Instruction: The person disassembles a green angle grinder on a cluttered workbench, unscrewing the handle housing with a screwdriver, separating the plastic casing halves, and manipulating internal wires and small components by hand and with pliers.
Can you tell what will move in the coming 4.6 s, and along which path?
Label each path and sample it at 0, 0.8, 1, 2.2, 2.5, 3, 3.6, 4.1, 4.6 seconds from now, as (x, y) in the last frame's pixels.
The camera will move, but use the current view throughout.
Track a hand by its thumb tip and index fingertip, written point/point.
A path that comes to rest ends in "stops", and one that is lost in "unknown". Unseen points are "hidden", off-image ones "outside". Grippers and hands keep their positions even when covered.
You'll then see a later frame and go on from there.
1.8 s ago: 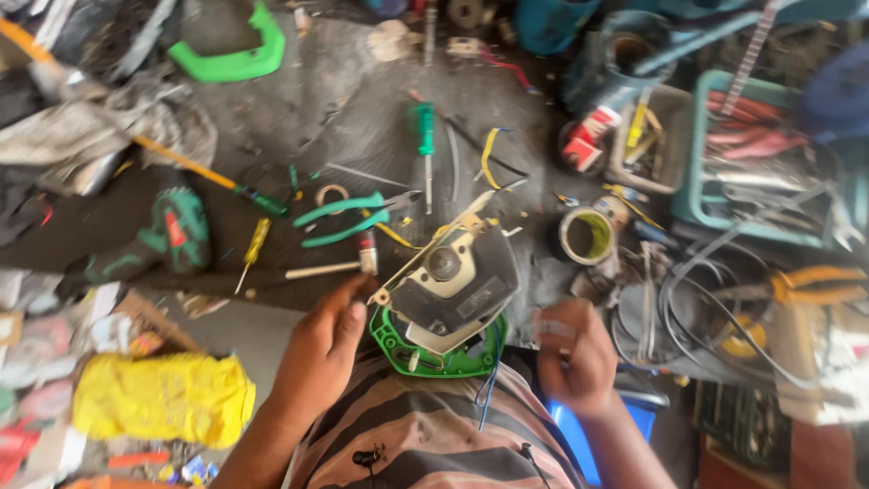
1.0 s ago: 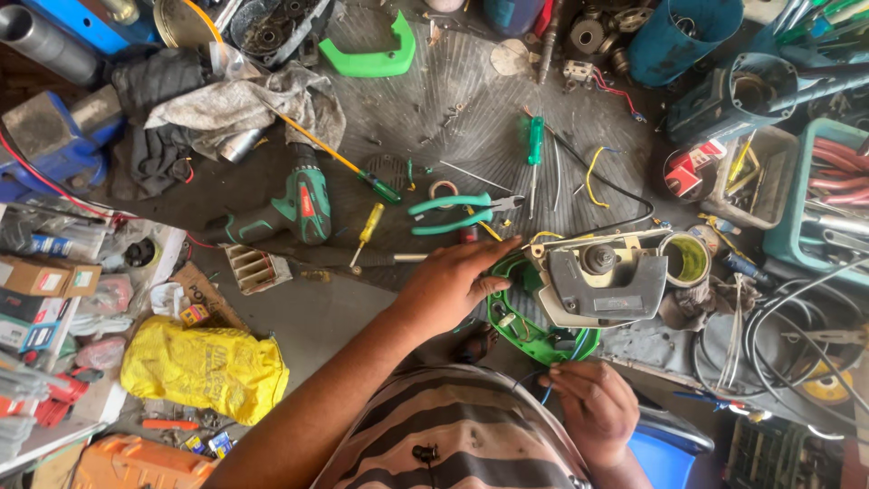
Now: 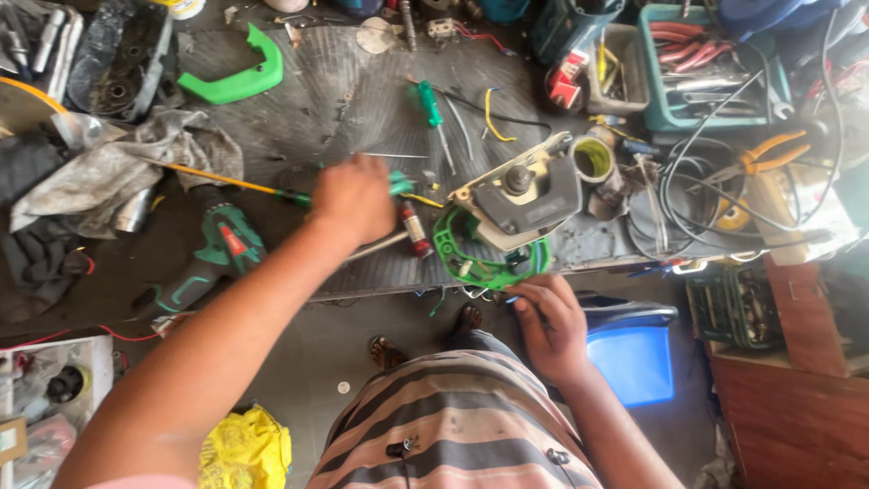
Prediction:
teal-handled cutting pliers: (398, 183) (448, 317) (455, 323) (477, 321) (485, 319) (452, 333) (468, 346) stops
left hand: (382, 193)/(373, 169) (446, 342)/(426, 292) (449, 344)/(434, 297) (486, 328)/(468, 317) (494, 322)/(478, 308) (469, 332)/(462, 321) (495, 353)/(487, 347) (469, 365)/(443, 327) (466, 363)/(452, 329)
right hand: (518, 300)/(512, 288) (505, 292)/(498, 292) (503, 294)/(497, 293) (478, 306)/(509, 283) (481, 297)/(514, 277) (496, 322)/(500, 272) (525, 332)/(507, 324) (509, 321)/(512, 315) (505, 323)/(509, 315)

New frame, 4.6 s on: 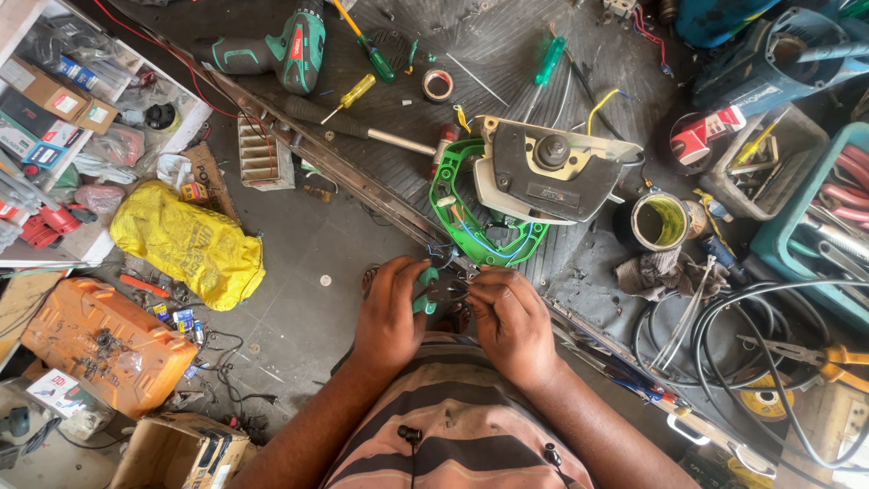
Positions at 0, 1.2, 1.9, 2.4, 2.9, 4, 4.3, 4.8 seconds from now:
teal-handled cutting pliers: (429, 287) (425, 288) (384, 267) (437, 265) (438, 283) (448, 270) (446, 269) (456, 267)
left hand: (415, 307)/(423, 264) (423, 303)/(420, 275) (392, 255)/(418, 267) (433, 282)/(437, 256) (444, 299)/(445, 255) (427, 286)/(439, 243) (420, 277)/(432, 243) (453, 279)/(449, 259)
right hand: (469, 296)/(476, 289) (473, 289)/(472, 274) (485, 278)/(487, 270) (484, 277)/(486, 269) (484, 278)/(486, 269) (479, 276)/(484, 269) (479, 273)/(488, 271) (450, 281)/(502, 268)

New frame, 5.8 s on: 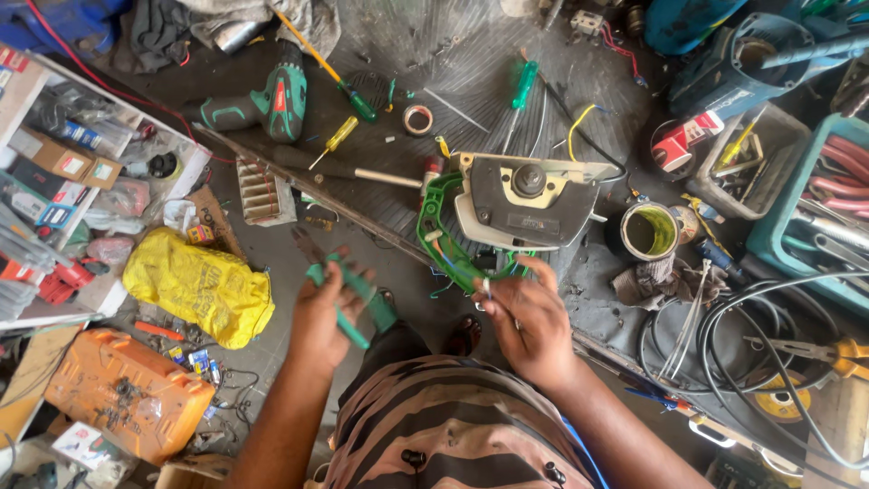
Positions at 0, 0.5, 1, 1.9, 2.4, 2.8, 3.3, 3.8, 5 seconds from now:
teal-handled cutting pliers: (330, 281) (357, 227) (648, 369) outside stops
left hand: (332, 259)/(348, 248) (357, 236)/(363, 185) (513, 299)/(538, 251) (462, 313)/(459, 279) (462, 294)/(459, 280) (445, 284)/(452, 261) (457, 271)/(455, 256) (463, 261)/(456, 246) (448, 288)/(451, 274)
right hand: (484, 303)/(481, 286) (515, 367)/(551, 346) (648, 352)/(642, 335) (523, 311)/(538, 289) (497, 320)/(521, 287) (478, 325)/(520, 296) (473, 328)/(486, 309) (456, 317)/(469, 301) (454, 321)/(466, 297)

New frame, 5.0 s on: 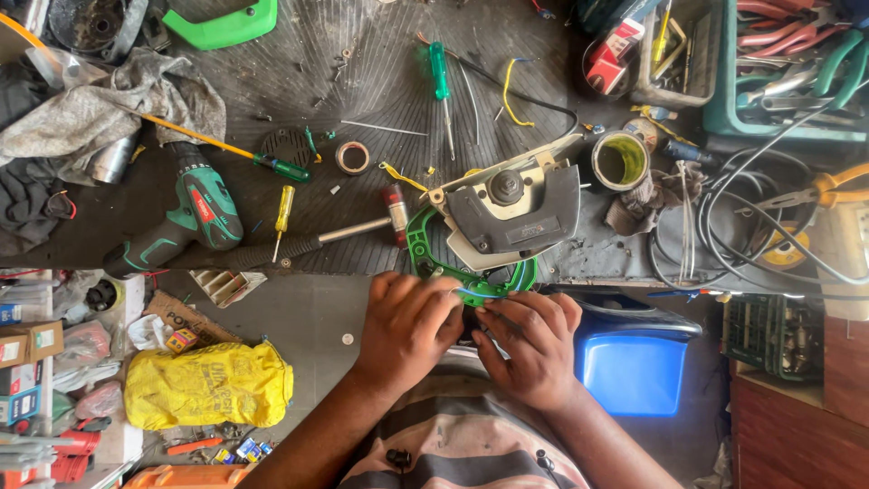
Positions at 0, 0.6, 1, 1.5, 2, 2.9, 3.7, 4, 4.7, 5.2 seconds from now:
yellow-handled long-nose pliers: (824, 190) (824, 190) (824, 190) (824, 190) (824, 190) (824, 190) (824, 190) (824, 190) (794, 187) (742, 263)
left hand: (456, 307)/(454, 298) (462, 310)/(445, 285) (443, 313)/(438, 299) (437, 318)/(440, 322) (405, 311)/(407, 311) (269, 239)/(260, 231) (304, 228)/(302, 217) (334, 224)/(330, 210) (367, 297)/(362, 286) (572, 400)/(554, 351)
right hand: (476, 334)/(478, 309) (468, 321)/(474, 291) (471, 304)/(477, 283) (469, 304)/(476, 282) (489, 377)/(503, 377) (476, 363)/(487, 365) (541, 415)/(540, 416) (714, 329)/(725, 333) (790, 195)/(783, 171) (822, 263)/(845, 224)

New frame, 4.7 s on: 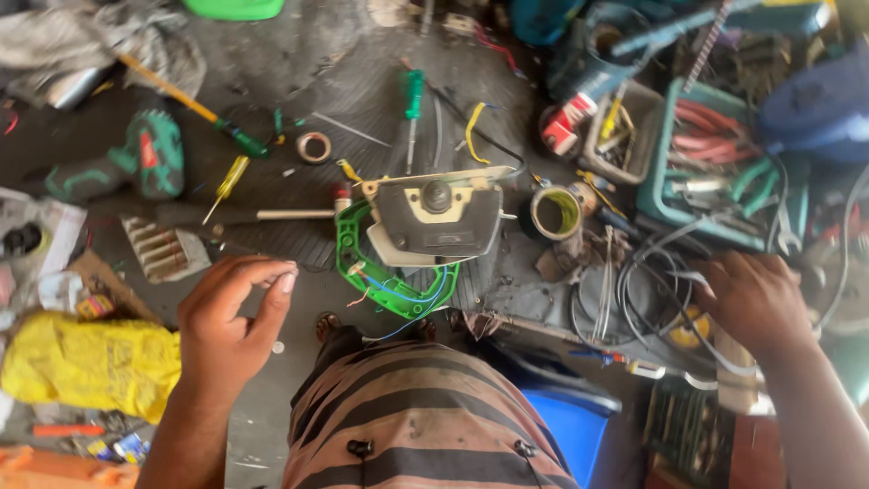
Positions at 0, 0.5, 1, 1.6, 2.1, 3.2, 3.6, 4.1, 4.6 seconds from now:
yellow-handled long-nose pliers: (703, 280) (639, 324) (367, 356) (320, 341) (325, 341) (313, 341) (319, 337) (315, 337) (287, 324)
left hand: (286, 278)/(284, 265) (455, 419)/(446, 362) (394, 377)/(385, 348) (335, 350)/(320, 334) (338, 349)/(323, 332) (330, 346)/(315, 331) (336, 343)/(321, 327) (335, 342)/(318, 327) (309, 330)/(290, 314)
right hand: (699, 286)/(697, 263) (701, 338)/(721, 306) (457, 219)/(455, 174) (447, 202)/(427, 178) (448, 204)/(429, 180) (440, 205)/(426, 179) (445, 203)/(437, 174) (435, 201)/(451, 184) (434, 231)/(425, 177)

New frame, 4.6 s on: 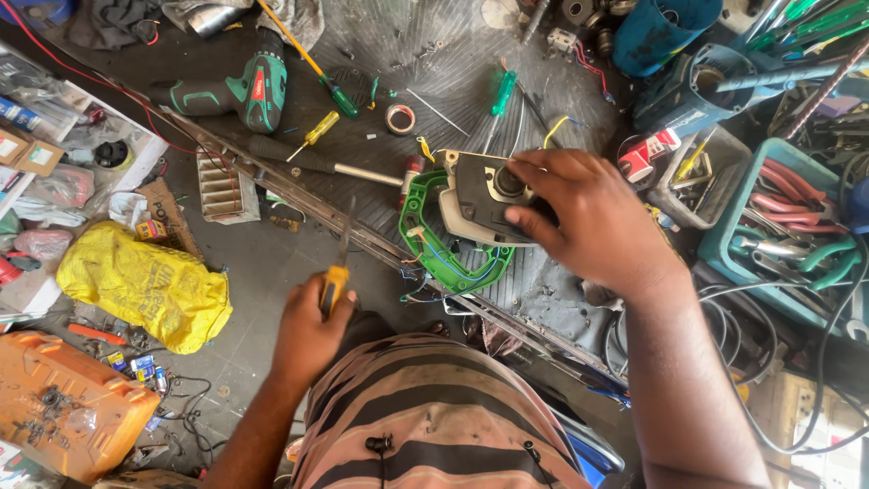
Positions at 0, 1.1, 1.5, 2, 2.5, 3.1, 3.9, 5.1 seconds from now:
green and grey power cutter: (483, 211) (464, 169) (462, 169) (461, 190) (487, 211) stops
yellow-handled long-nose pliers: (337, 277) (386, 190) (379, 177) (380, 194) (386, 196) (308, 229) (372, 243) (381, 276)
left hand: (355, 288)/(340, 270) (397, 219)/(391, 158) (391, 203)/(385, 157) (377, 203)/(373, 181) (390, 233)/(369, 173) (331, 255)/(342, 229) (367, 255)/(379, 206) (378, 289)/(388, 270)
right hand: (508, 217)/(513, 165) (471, 131)/(511, 130) (462, 155)/(512, 117) (473, 206)/(495, 140) (482, 255)/(500, 222) (435, 329)/(434, 317) (412, 278)/(410, 254) (385, 278)/(417, 263)

